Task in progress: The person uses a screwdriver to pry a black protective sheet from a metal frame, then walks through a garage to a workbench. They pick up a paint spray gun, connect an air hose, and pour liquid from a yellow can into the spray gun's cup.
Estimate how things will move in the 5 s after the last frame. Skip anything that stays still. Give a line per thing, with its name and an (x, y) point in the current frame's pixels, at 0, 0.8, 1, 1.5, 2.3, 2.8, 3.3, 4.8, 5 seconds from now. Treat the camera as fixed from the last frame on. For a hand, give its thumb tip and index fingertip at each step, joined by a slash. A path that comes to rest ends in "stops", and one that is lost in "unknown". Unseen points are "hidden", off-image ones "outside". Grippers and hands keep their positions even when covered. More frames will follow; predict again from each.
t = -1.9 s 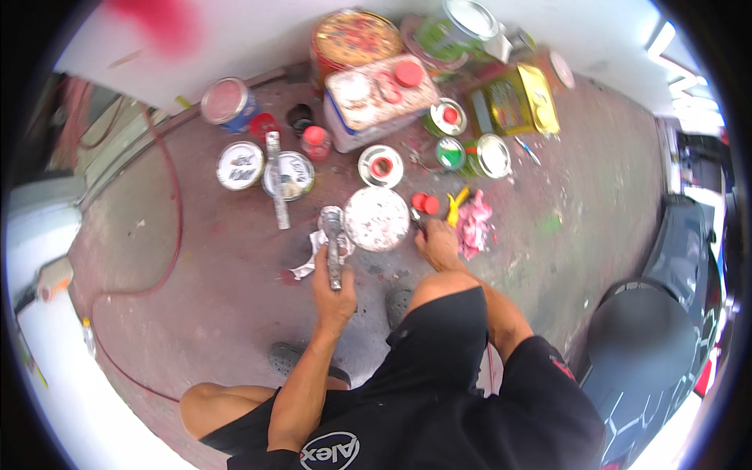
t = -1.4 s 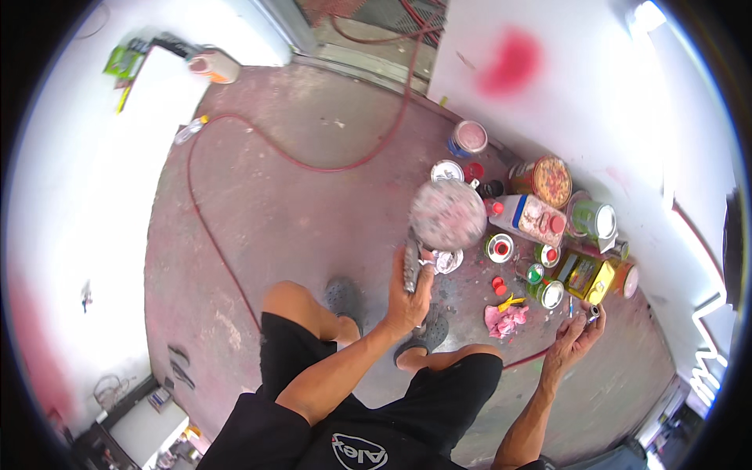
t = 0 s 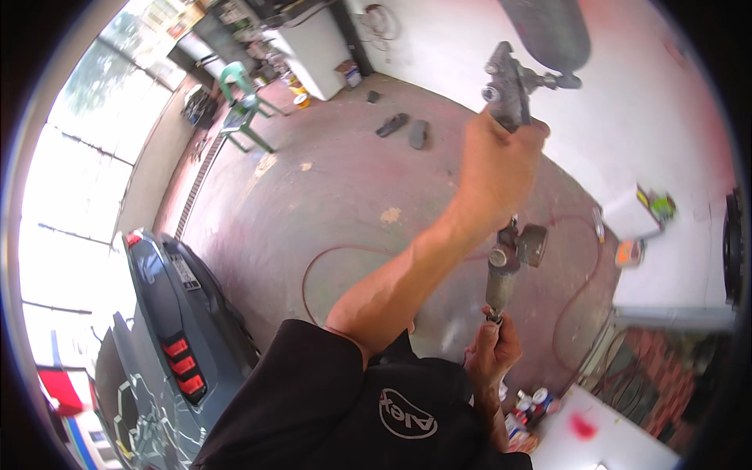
metal paint spray gun with gray cup: (510, 94) (310, 80) (265, 83) (180, 119) (159, 130) (142, 116) (141, 88) hidden (161, 17)
red air hose: (323, 255) (230, 202) (216, 216) (186, 182) (166, 157) (146, 143) (147, 113) (199, 82) (213, 75)
left hand: (530, 135)/(543, 136) (315, 98)/(307, 86) (286, 102)/(274, 93) (183, 120)/(181, 124) (160, 146)/(167, 144) (145, 130)/(149, 126) (145, 88)/(145, 88) (163, 20)/(165, 20) (160, 15)/(163, 15)
right hand: (485, 322)/(487, 308) (282, 36)/(291, 14) (253, 56)/(250, 49) (174, 89)/(172, 78) (152, 133)/(156, 137) (135, 118)/(139, 122) (139, 97)/(148, 86) (202, 117)/(203, 122) (198, 131)/(201, 136)

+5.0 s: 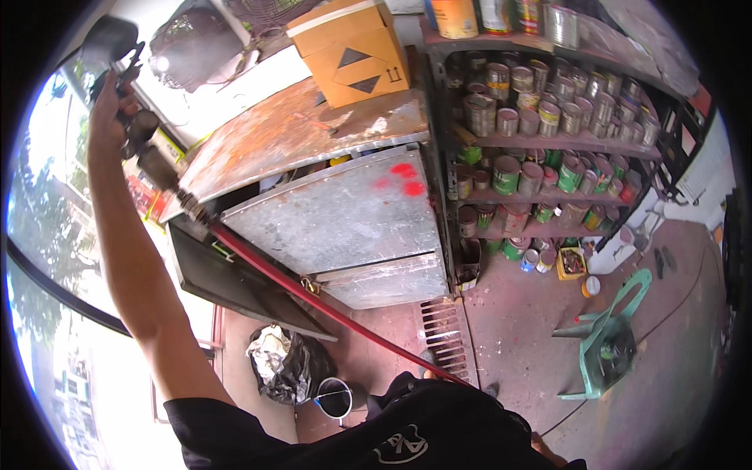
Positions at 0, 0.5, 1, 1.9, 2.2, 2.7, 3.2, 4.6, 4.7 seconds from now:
metal paint spray gun with gray cup: (115, 88) (129, 66) (124, 62) (130, 120) (128, 116) (198, 160) (228, 146) (123, 86) (125, 83)
red air hose: (335, 315) (347, 301) (349, 290) (336, 322) (349, 336) (349, 395) (375, 378) (339, 340) (340, 340)
left hand: (115, 71)/(125, 76) (132, 48)/(143, 57) (129, 43)/(138, 56) (139, 109)/(149, 111) (131, 103)/(148, 103) (191, 167)/(206, 172) (234, 147)/(232, 155) (139, 60)/(154, 81) (140, 60)/(154, 81)
right hand: (515, 444)/(519, 444) (516, 413)/(520, 417) (516, 411)/(520, 414) (521, 410)/(525, 411) (512, 363)/(513, 361) (219, 159)/(210, 152) (235, 168)/(229, 170) (377, 337)/(375, 361) (379, 339)/(378, 362)

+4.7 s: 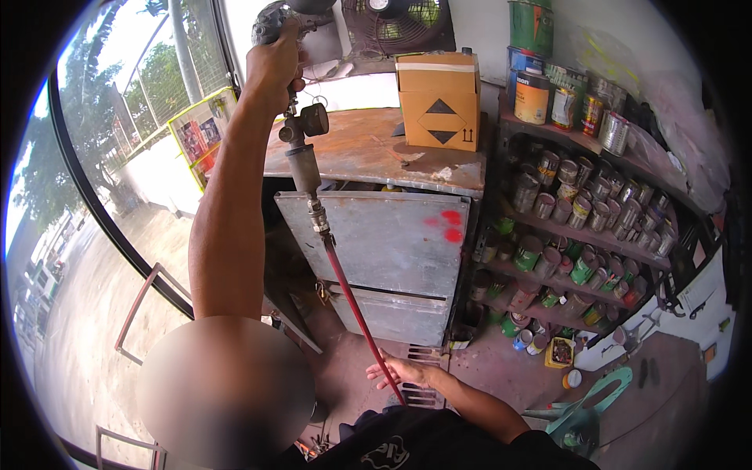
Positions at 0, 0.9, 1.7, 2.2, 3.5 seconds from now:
metal paint spray gun with gray cup: (278, 29) (298, 14) (282, 10) (275, 13) (269, 12)
red air hose: (362, 323) (376, 315) (370, 323) (366, 324) (358, 320)
left hand: (301, 19)/(302, 42) (310, 3)/(313, 30) outside/(295, 31) (288, 5)/(290, 26) (283, 4)/(286, 30)

